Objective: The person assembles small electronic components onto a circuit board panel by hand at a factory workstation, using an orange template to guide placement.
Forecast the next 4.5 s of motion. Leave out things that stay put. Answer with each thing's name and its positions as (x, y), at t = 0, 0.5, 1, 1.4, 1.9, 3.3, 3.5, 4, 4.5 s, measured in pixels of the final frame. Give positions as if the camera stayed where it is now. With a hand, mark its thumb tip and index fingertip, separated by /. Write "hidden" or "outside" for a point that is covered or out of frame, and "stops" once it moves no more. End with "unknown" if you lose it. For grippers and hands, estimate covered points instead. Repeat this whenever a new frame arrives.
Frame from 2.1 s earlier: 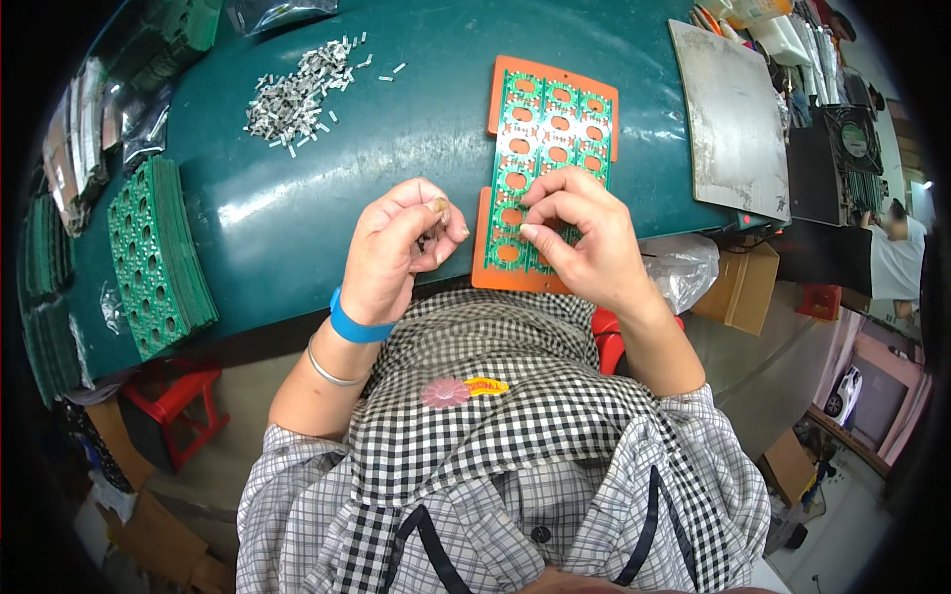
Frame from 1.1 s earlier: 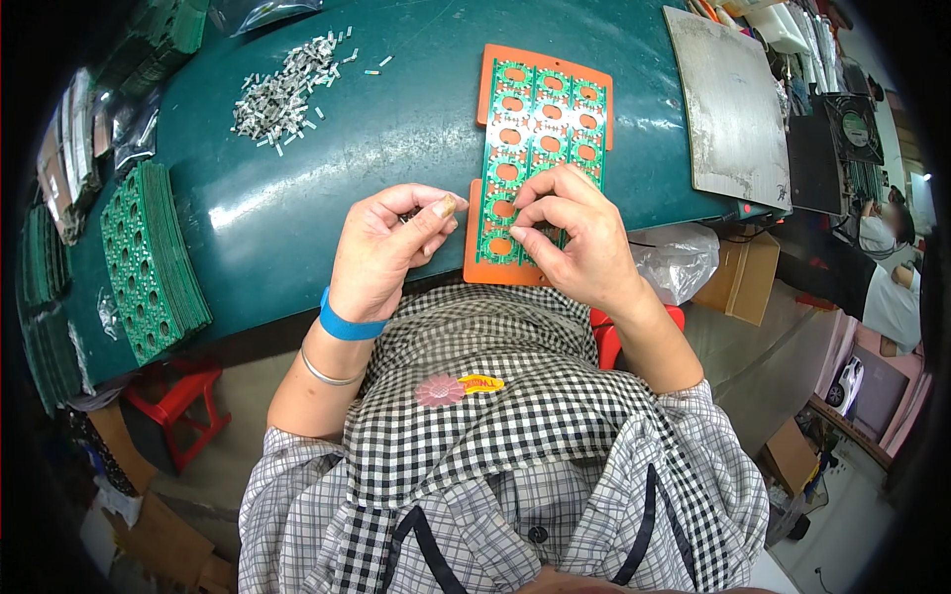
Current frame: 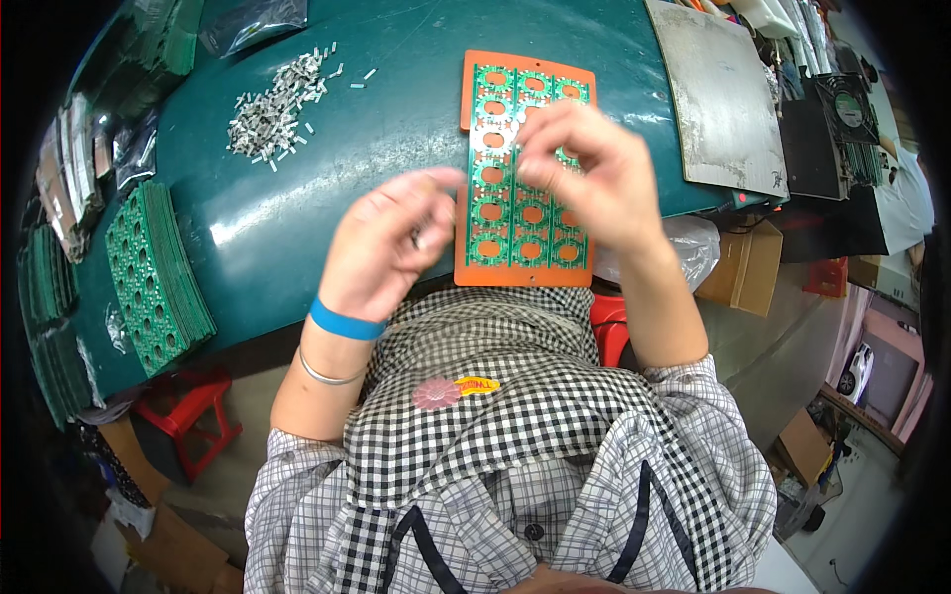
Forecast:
handful of small grey components: (418, 235) (385, 203) (376, 209) hidden hidden (422, 198) (423, 202) (375, 181) (378, 193)
small grey component: (519, 160) (549, 72) (534, 67) (527, 67) hidden hidden hidden hidden hidden
small grey component: hidden (443, 206) (443, 206) (446, 202) (425, 196) (485, 175) (490, 185) (542, 118) (540, 125)
left hand: (429, 193)/(454, 182) (381, 167)/(402, 153) (416, 187)/(424, 181) (435, 208)/(430, 200) (409, 197)/(398, 192) (477, 182)/(479, 188) (477, 179)/(477, 184) (372, 149)/(380, 130) (363, 150)/(383, 141)
right hand: (522, 168)/(530, 161) (555, 73)/(562, 73) (540, 68)/(549, 69) (538, 67)/(547, 68) (554, 71)/(561, 64) (505, 177)/(500, 159) (498, 190)/(498, 169) (554, 122)/(552, 118) (552, 131)/(553, 128)

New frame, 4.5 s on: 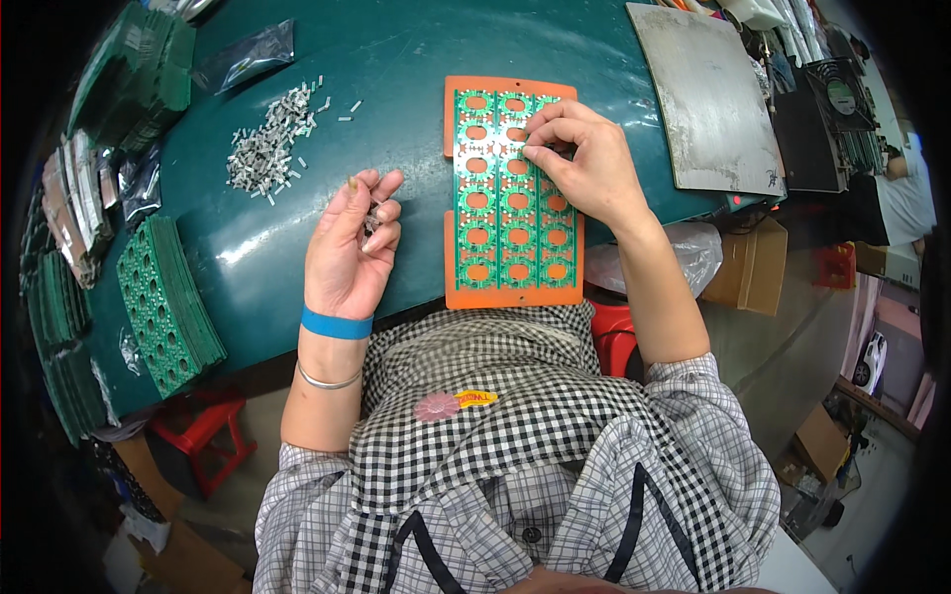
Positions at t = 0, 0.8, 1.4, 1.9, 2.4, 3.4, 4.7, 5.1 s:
small grey component: hidden (429, 207) (529, 172) (529, 178) (519, 188) hidden hidden hidden
small grey component: hidden hidden hidden (415, 214) (434, 225) (530, 213) hidden hidden
small grey component: hidden hidden hidden hidden hidden hidden (456, 233) (533, 250)
left hand: (354, 181)/(373, 170) (421, 211)/(439, 200) (406, 210)/(430, 191) (410, 215)/(426, 216) (423, 222)/(435, 221) (367, 207)/(371, 169) (444, 229)/(478, 209) (351, 201)/(371, 179)
right hand: (537, 149)/(538, 145) (522, 162)/(524, 142) (537, 179)/(544, 174) (539, 183)/(546, 177) (529, 192)/(533, 182) (540, 220)/(549, 215) (477, 256)/(484, 247) (543, 254)/(547, 249)

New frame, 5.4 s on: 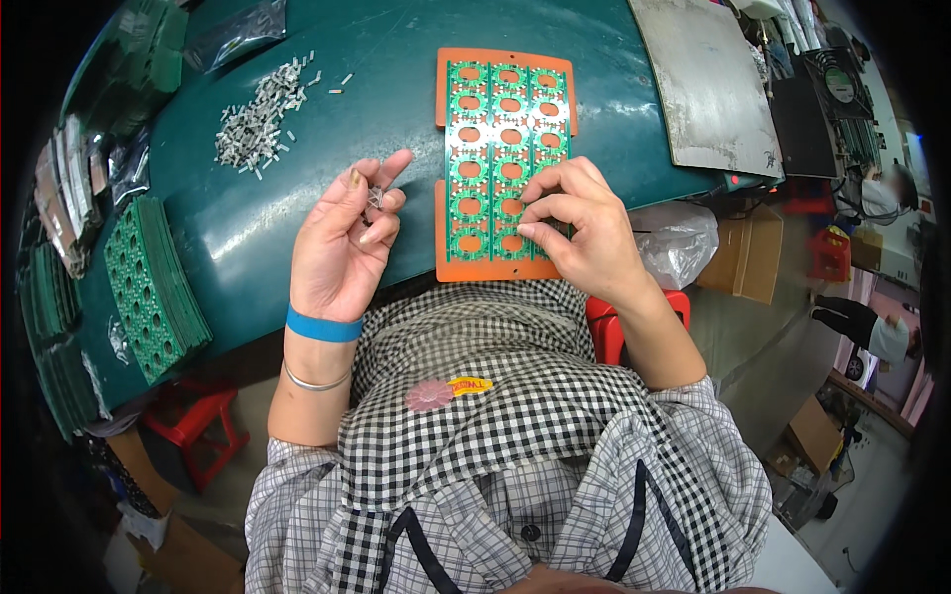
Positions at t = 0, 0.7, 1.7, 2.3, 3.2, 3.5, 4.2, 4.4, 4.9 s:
handful of small grey components: (373, 200) (378, 230) (381, 240) hidden hidden hidden hidden hidden hidden
small grey component: hidden hidden hidden (416, 214) (556, 60) (551, 65) (550, 64) (550, 65) (543, 62)
left hand: (356, 176)/(376, 161) (374, 186)/(401, 174) (380, 193)/(402, 197) (395, 203)/(417, 197) (428, 198)/(442, 205) (437, 195)/(447, 203) stops
right hand: (530, 227)/(534, 221) (522, 237)/(530, 227) (527, 223)/(535, 213) (521, 232)/(526, 223) (562, 64)/(569, 61) (557, 67)/(564, 65) (558, 65)/(565, 63) (558, 66)/(566, 64) (550, 65)/(559, 63)

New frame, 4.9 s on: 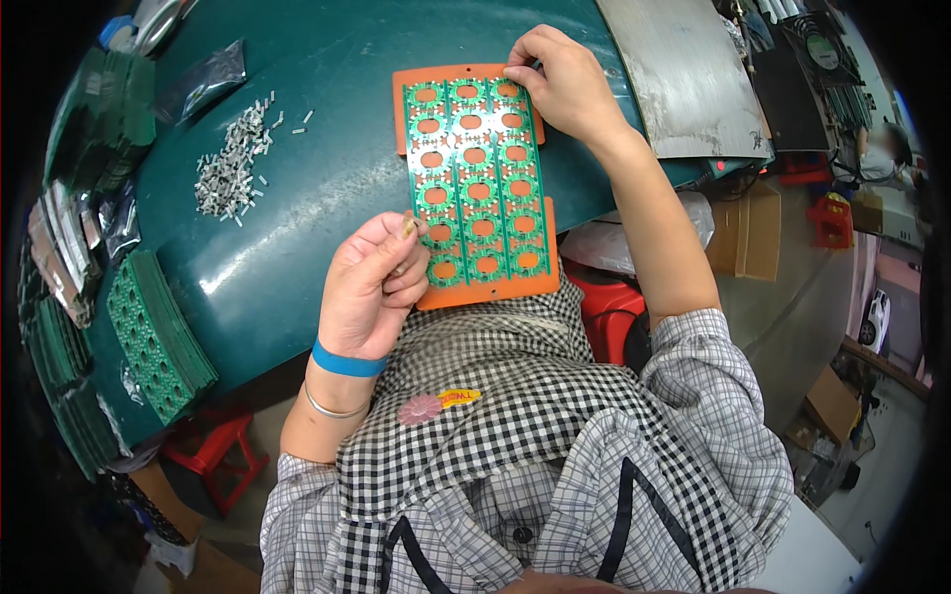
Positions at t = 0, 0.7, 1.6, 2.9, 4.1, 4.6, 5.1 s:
small grey component: (422, 219) (437, 220) (520, 100) stops
right hand: (513, 70)/(522, 66) (452, 226)/(456, 205) (528, 101)/(531, 94) (529, 103)/(532, 97) (529, 98)/(532, 92) stops

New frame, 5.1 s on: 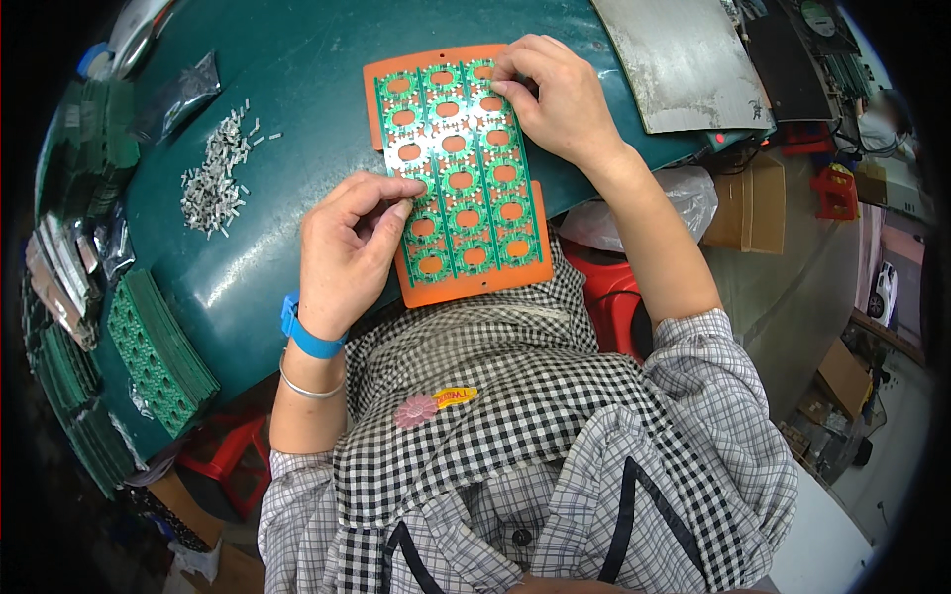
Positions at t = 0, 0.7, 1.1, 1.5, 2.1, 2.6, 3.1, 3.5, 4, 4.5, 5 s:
small grey component: hidden (420, 195) (445, 187) (505, 114) (496, 113) (502, 124) (501, 110) (502, 110) (500, 110) (497, 113) hidden
small grey component: hidden hidden hidden hidden hidden (327, 199) (311, 190) (329, 194) (344, 198) (353, 203) (360, 202)
left hand: (404, 205)/(416, 189) (410, 202)/(422, 175) (423, 193)/(412, 145) (327, 194)/(342, 163) (317, 199)/(304, 195) (314, 204)/(303, 203) (303, 195)/(295, 197) (322, 201)/(318, 192) (336, 206)/(332, 197) (339, 214)/(343, 199) (350, 211)/(344, 185)
right hand: (503, 79)/(506, 74) (507, 90)/(509, 76) (465, 176)/(466, 162) (513, 112)/(517, 111) (508, 112)/(513, 110) (513, 120)/(511, 114) (512, 109)/(515, 106) (508, 108)/(513, 106) (508, 108)/(512, 106) (508, 110)/(509, 104) (508, 123)/(510, 112)

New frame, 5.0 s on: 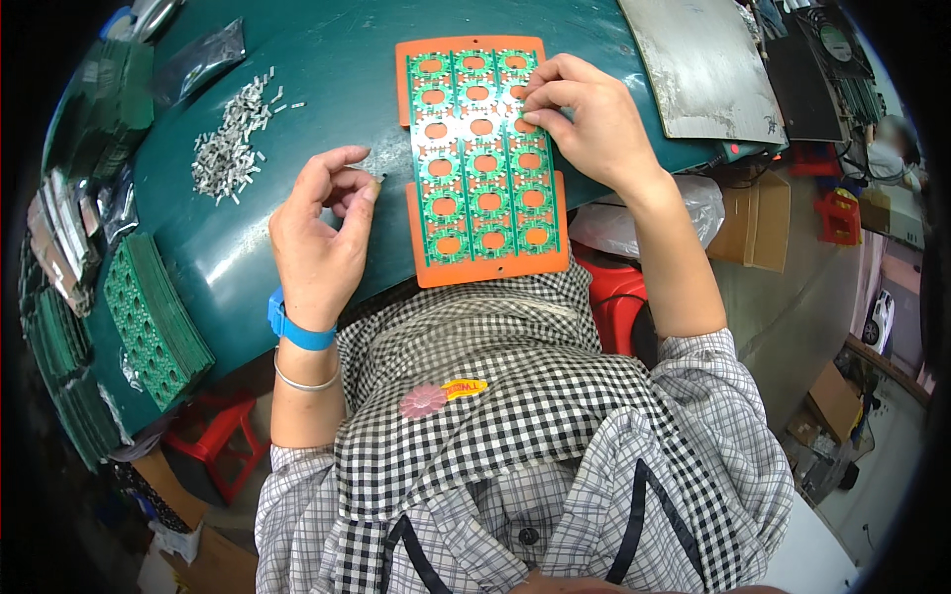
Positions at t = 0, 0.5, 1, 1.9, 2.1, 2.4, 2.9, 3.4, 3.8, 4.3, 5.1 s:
small grey component: (380, 178) (460, 214) (543, 136) (538, 142) (530, 140) (528, 146) hidden hidden hidden hidden hidden
small grey component: hidden hidden hidden (353, 143) (369, 163) (389, 183) (474, 211) (547, 177) (540, 177) (540, 176) hidden
small grey component: hidden hidden hidden hidden hidden hidden hidden hidden (280, 155) (294, 173) (400, 201)
left hand: (370, 186)/(365, 159) (445, 214)/(436, 174) (304, 101)/(292, 97) (343, 151)/(341, 135) (358, 172)/(357, 156) (380, 191)/(386, 168) (450, 212)/(437, 175) (265, 157)/(255, 159) (270, 156)/(262, 151) (282, 177)/(282, 163) (378, 204)/(362, 160)
right hand: (533, 115)/(536, 104) (472, 204)/(466, 197) (554, 141)/(557, 136) (548, 141)/(553, 136) (538, 145)/(543, 137) (539, 151)/(540, 140) (490, 206)/(496, 196) (557, 179)/(562, 172) (549, 178)/(554, 175) (549, 177)/(554, 173) (545, 190)/(548, 173)

